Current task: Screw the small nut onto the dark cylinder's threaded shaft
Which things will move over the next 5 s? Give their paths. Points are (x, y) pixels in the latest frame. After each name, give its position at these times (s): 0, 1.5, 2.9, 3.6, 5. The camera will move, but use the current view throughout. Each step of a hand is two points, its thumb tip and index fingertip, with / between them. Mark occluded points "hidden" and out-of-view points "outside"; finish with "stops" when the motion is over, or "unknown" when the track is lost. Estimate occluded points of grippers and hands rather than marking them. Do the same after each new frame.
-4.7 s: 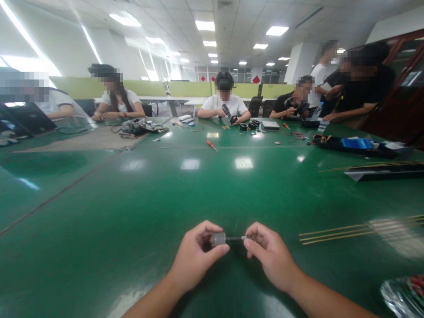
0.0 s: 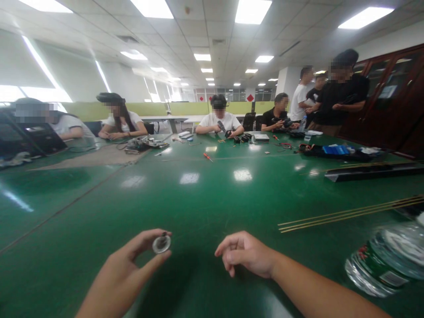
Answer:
dark metal cylinder with threaded shaft: (162, 244) (222, 243) (222, 242) (221, 235) (219, 237)
left hand: (167, 254)/(165, 237) (220, 251)/(223, 239) (221, 249)/(223, 239) (219, 242)/(220, 231) (218, 245)/(219, 235)
right hand: (224, 261)/(217, 257) (228, 248)/(225, 245) (227, 246)/(227, 245) (227, 239)/(227, 237) (226, 241)/(226, 239)

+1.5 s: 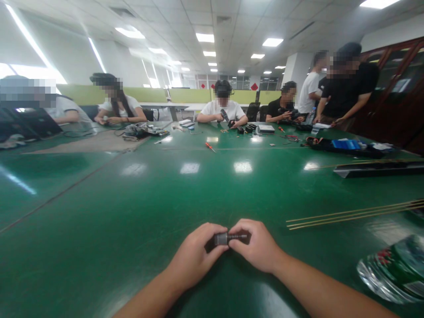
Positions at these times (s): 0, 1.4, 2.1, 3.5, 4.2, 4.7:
dark metal cylinder with threaded shaft: (225, 238) (225, 237) (224, 230) (222, 232) stops
left hand: (223, 246)/(227, 234) (225, 245)/(226, 234) (222, 237)/(223, 225) (221, 239)/(222, 229) (218, 239)/(220, 225) (217, 237)/(219, 225)
right hand: (232, 243)/(228, 240) (231, 242)/(231, 240) (231, 234)/(231, 232) stops

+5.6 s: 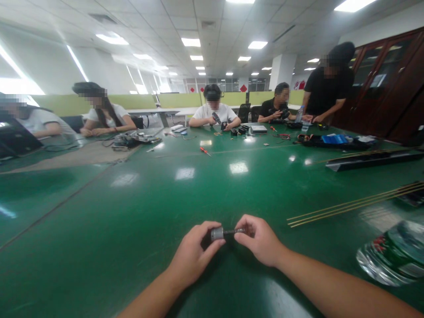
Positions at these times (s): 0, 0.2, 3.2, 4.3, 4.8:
left hand: (220, 241)/(220, 228) (219, 238)/(219, 227) (248, 261)/(254, 246) unknown
right hand: (236, 236)/(238, 234) (236, 235)/(238, 234) (238, 257)/(232, 258) (233, 251)/(221, 229) (232, 257)/(221, 235)

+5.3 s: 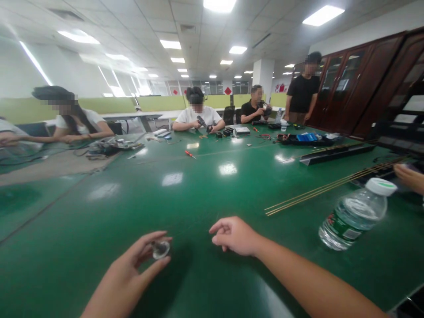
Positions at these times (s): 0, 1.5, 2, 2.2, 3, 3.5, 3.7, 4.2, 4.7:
right hand: (212, 244)/(211, 236) (218, 252)/(213, 245) (216, 250)/(214, 248) (217, 250)/(215, 247) (217, 252)/(218, 248) (216, 247)/(217, 246) stops

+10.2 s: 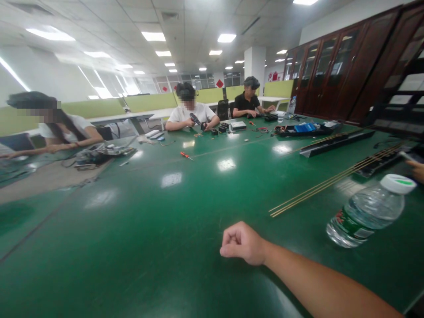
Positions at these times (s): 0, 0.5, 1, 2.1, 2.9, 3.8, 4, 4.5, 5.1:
right hand: (218, 259)/(228, 255) (217, 259)/(228, 254) (216, 272)/(213, 250) (222, 266)/(218, 261) (222, 265)/(222, 258) (223, 261)/(223, 258) (223, 260)/(223, 257) (223, 259)/(223, 256) (224, 257)/(223, 254)

